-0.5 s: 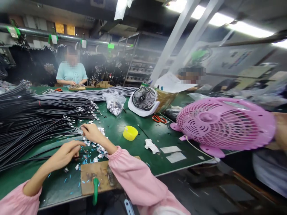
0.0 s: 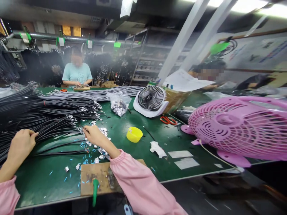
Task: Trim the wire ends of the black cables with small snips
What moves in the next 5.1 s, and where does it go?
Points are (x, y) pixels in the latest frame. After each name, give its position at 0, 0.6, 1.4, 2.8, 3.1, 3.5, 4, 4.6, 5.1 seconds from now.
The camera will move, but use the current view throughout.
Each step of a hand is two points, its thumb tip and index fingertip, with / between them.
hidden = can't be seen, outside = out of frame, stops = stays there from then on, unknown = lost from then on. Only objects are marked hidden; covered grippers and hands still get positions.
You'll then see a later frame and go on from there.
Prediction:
small dark snips: (87, 130) (86, 132) (91, 139) (90, 140) (90, 140) (85, 154) (85, 161) (96, 139) (90, 138)
black cable: (38, 134) (63, 133) (67, 140) (65, 138) (63, 139) (65, 144) (72, 152) (70, 144) (66, 141)
left hand: (37, 131)/(33, 137) (73, 127)/(76, 129) (74, 135)/(79, 134) (74, 136)/(75, 136) (71, 136)/(70, 148) (74, 139)/(76, 148) (77, 146)/(77, 158) (76, 138)/(78, 146) (80, 138)/(77, 145)
right hand: (83, 131)/(82, 137) (75, 131)/(76, 135) (81, 132)/(77, 135) (78, 133)/(75, 135) (78, 131)/(77, 137) (84, 143)/(83, 147) (84, 158)/(86, 161) (85, 137)/(88, 143) (82, 136)/(80, 140)

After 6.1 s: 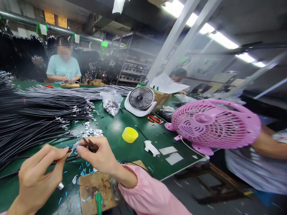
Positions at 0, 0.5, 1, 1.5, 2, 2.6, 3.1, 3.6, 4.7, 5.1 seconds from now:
small dark snips: (91, 146) (91, 141) (90, 148) (91, 153) (91, 153) (91, 141) (101, 134) (100, 138) (93, 151) (86, 169)
black cable: (59, 158) (62, 160) (52, 161) (55, 162) (54, 157) (58, 160) (54, 159) (56, 164) (59, 161) (58, 158)
right hand: (75, 149)/(79, 155) (76, 151)/(79, 155) (77, 144)/(69, 146) (74, 148)/(75, 167) (76, 145)/(77, 163) (70, 150)/(81, 157) (86, 131)/(86, 142) (82, 138)/(95, 148) (79, 151)/(76, 156) (79, 158)/(72, 160)

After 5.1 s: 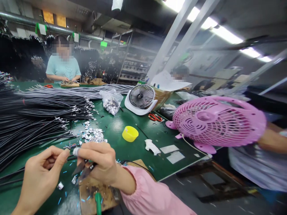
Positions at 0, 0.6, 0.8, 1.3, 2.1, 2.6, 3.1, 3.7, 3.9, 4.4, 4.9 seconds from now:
small dark snips: (84, 169) (89, 152) (93, 146) (92, 151) (88, 154) (88, 150) (91, 146) (90, 151) (92, 146) (91, 146) (91, 153)
black cable: (56, 159) (57, 158) (55, 160) (59, 161) (61, 161) (62, 160) (59, 158) (61, 162) (62, 164) (57, 162) (58, 159)
left hand: (71, 151)/(69, 163) (71, 150)/(70, 148) (71, 149)/(72, 154) (73, 155)/(76, 152) (68, 153)/(73, 152) (70, 152)/(74, 150) (72, 153)/(72, 152) (69, 155)/(72, 154) (69, 155)/(73, 155) (62, 152)/(69, 151) (62, 153)/(69, 151)
right hand: (77, 158)/(70, 160) (77, 153)/(78, 162) (80, 150)/(81, 156) (77, 149)/(80, 156) (75, 150)/(75, 154) (79, 148)/(76, 154) (77, 146)/(78, 153) (78, 149)/(76, 154) (80, 151)/(81, 155) (78, 146)/(73, 145) (72, 157)/(74, 167)

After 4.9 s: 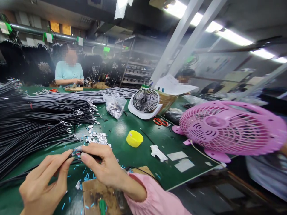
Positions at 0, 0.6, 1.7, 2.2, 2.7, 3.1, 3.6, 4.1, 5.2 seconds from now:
small dark snips: (95, 158) (95, 158) (96, 157) (94, 157) (95, 157) (95, 152) (90, 161) (92, 172) (99, 154)
black cable: (63, 162) (60, 163) (59, 165) (63, 162) (63, 162) (58, 163) (60, 168) (61, 168) (63, 167)
right hand: (77, 161)/(79, 171) (77, 157)/(78, 167) (75, 157)/(75, 163) (79, 156)/(77, 162) (80, 155)/(78, 156) (80, 152)/(79, 158) (78, 162)/(76, 163) (82, 159)/(86, 167) (78, 163)/(92, 168)

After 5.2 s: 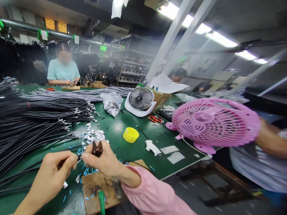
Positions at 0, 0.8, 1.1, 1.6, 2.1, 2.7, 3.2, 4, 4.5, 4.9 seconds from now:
small dark snips: (97, 149) (95, 149) (95, 149) (96, 148) (94, 150) (101, 133) (95, 137) (91, 143) (92, 136) (95, 143)
black cable: (62, 162) (61, 163) (62, 163) (62, 165) (63, 166) (52, 154) (45, 159) hidden hidden hidden
black cable: hidden hidden hidden hidden hidden hidden (36, 142) (30, 132) (63, 156) (65, 156)
left hand: (79, 155)/(69, 175) (77, 155)/(71, 170) (80, 157)/(75, 168) (84, 155)/(76, 165) (83, 155)/(77, 167) (59, 145)/(58, 146) (39, 140)/(35, 136) (38, 128)/(41, 124) (69, 147)/(77, 135) (76, 148)/(81, 146)
right hand: (78, 158)/(91, 162) (81, 150)/(91, 157) (83, 152)/(89, 158) (84, 151)/(85, 156) (84, 154)/(88, 160) (90, 132)/(93, 139) (83, 133)/(85, 146) (80, 143)/(87, 149) (76, 134)/(79, 142) (80, 141)/(85, 150)

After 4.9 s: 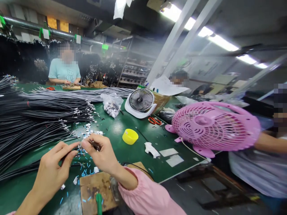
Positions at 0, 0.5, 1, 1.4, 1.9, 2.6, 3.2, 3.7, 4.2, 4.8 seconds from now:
small dark snips: (95, 145) (89, 150) (89, 151) (91, 150) (91, 161) (93, 150) (99, 141) (91, 150) (92, 150) (94, 150)
black cable: (64, 156) (56, 156) (57, 157) (58, 157) (67, 160) (66, 162) (69, 158) (62, 156) (63, 161) (60, 162)
left hand: (75, 149)/(80, 147) (70, 147)/(69, 151) (69, 148)/(70, 152) (71, 146)/(70, 153) (78, 150)/(57, 171) (84, 153)/(74, 171) (74, 152)/(77, 160) (80, 150)/(75, 158) (76, 153)/(72, 162) (76, 150)/(72, 156)
right hand: (79, 142)/(84, 150) (75, 147)/(71, 154) (75, 147)/(74, 161) (76, 146)/(75, 156) (78, 152)/(71, 153) (78, 150)/(78, 155) (84, 141)/(86, 148) (77, 147)/(76, 151) (78, 149)/(78, 154) (80, 145)/(83, 156)

